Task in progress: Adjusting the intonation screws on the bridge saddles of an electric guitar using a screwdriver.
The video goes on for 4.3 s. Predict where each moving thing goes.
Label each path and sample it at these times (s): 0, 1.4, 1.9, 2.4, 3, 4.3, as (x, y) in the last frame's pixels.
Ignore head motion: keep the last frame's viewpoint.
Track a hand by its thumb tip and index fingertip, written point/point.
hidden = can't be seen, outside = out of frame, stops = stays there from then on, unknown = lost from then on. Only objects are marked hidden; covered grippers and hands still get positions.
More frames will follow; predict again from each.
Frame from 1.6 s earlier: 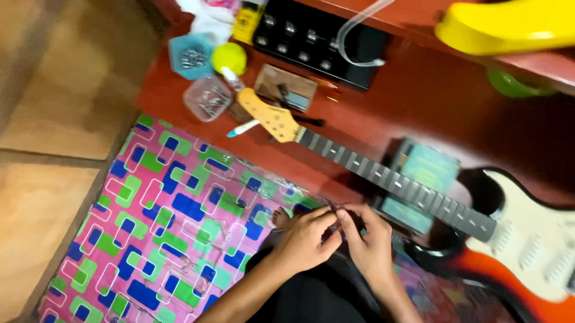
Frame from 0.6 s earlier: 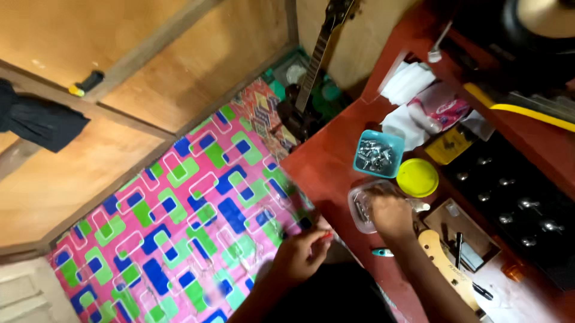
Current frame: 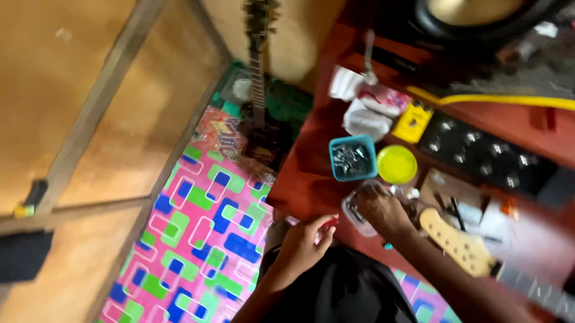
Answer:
red-handled screwdriver: (329, 223) outside outside outside outside outside
left hand: (331, 229)/(336, 216) outside outside outside outside outside
right hand: (368, 199)/(363, 194) outside outside outside outside outside

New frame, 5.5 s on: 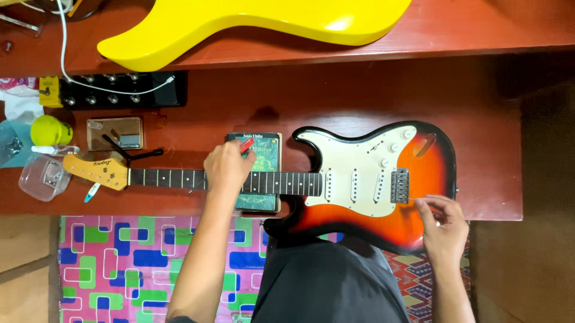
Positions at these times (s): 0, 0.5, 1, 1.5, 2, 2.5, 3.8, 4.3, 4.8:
red-handled screwdriver: (243, 148) (240, 155) (295, 186) (329, 209) (345, 208) (431, 231) (436, 207) (450, 217) (433, 193)
small silver screw: (412, 199) (413, 203) (405, 202) (395, 199) (395, 201) hidden hidden hidden hidden
left hand: (250, 150)/(241, 155) (255, 161)/(236, 153) (309, 192)/(304, 187) (334, 214)/(330, 210) (354, 218)/(346, 200) (419, 236)/(426, 219) (388, 199)/(390, 200) (470, 213)/(474, 212) (457, 203)/(455, 196)
right hand: (420, 202)/(423, 200) (420, 205)/(422, 204) (409, 204)/(414, 201) (397, 200)/(401, 198) (395, 202)/(406, 194) (438, 234)/(432, 223) (440, 210)/(446, 205) (430, 215)/(431, 207) (412, 199)/(408, 179)

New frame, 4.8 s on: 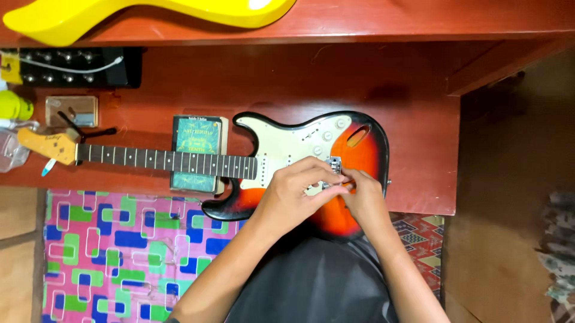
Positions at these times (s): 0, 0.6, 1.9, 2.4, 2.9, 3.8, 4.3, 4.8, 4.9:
red-handled screwdriver: (347, 182) (340, 180) (341, 190) (339, 187) (336, 189) (340, 186) (337, 183) (330, 180) (329, 181)
right hand: (343, 189)/(342, 170) (348, 185)/(338, 178) (337, 190)/(355, 194) (350, 206)/(350, 192) (355, 204)/(353, 197) (353, 198)/(358, 198) (348, 192)/(357, 190) (339, 184)/(353, 189) (343, 187)/(354, 190)

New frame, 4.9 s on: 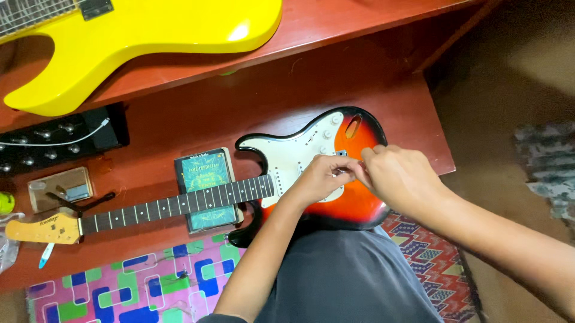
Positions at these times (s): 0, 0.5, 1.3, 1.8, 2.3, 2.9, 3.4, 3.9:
left hand: (358, 176)/(367, 172) (350, 177)/(356, 170) (361, 172)/(364, 165) (355, 179)/(361, 176) (350, 174)/(358, 165) stops
right hand: (364, 171)/(374, 169) (362, 185)/(366, 171) (368, 165)/(379, 165) (358, 182)/(358, 168) (375, 170)/(364, 164) (361, 161)/(359, 166) (354, 165)/(358, 166) (359, 162)/(367, 162)

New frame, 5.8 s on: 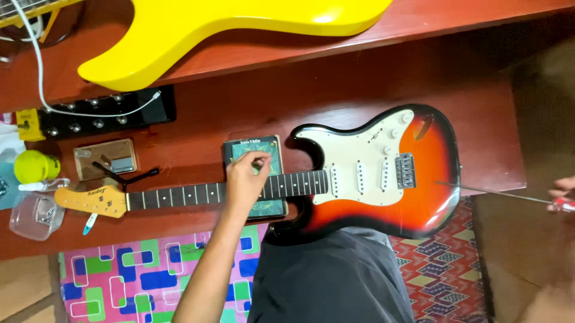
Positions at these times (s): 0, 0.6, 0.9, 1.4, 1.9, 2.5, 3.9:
red-handled screwdriver: (512, 196) (509, 212) (499, 187) (497, 169) (460, 155) (453, 160) (452, 156)
small silver screw: (263, 160) (402, 156) (402, 156) hidden hidden hidden hidden
left hand: (269, 162)/(269, 157) (403, 162)/(403, 154) (397, 164)/(403, 156) (397, 165)/(406, 150) (396, 165)/(398, 160) stops
right hand: (552, 181)/(558, 185) (564, 199)/(553, 222) (544, 165)/(530, 181) (515, 146)/(502, 167) (468, 139)/(479, 166) (469, 143)/(477, 171) (465, 141)/(470, 166)

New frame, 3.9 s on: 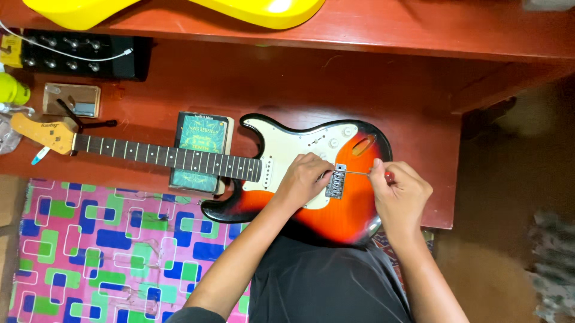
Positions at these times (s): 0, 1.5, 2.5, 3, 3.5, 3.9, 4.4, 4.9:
red-handled screwdriver: (364, 173) (355, 160) (367, 173) (357, 166) (348, 160) (353, 162) (351, 158) (355, 165)
left hand: (329, 174)/(332, 172) (360, 176)/(365, 166) (367, 178)/(367, 162) (353, 173)/(365, 162) (348, 173)/(355, 164) (352, 176)/(361, 162) (351, 168)/(356, 166) (352, 170)/(365, 165)
right hand: (377, 161)/(378, 186) (361, 167)/(365, 158) (372, 184)/(370, 174) (364, 177)/(371, 172) (357, 164)/(368, 161) (364, 170)/(373, 169) (350, 157)/(374, 173) (356, 162)/(383, 180)

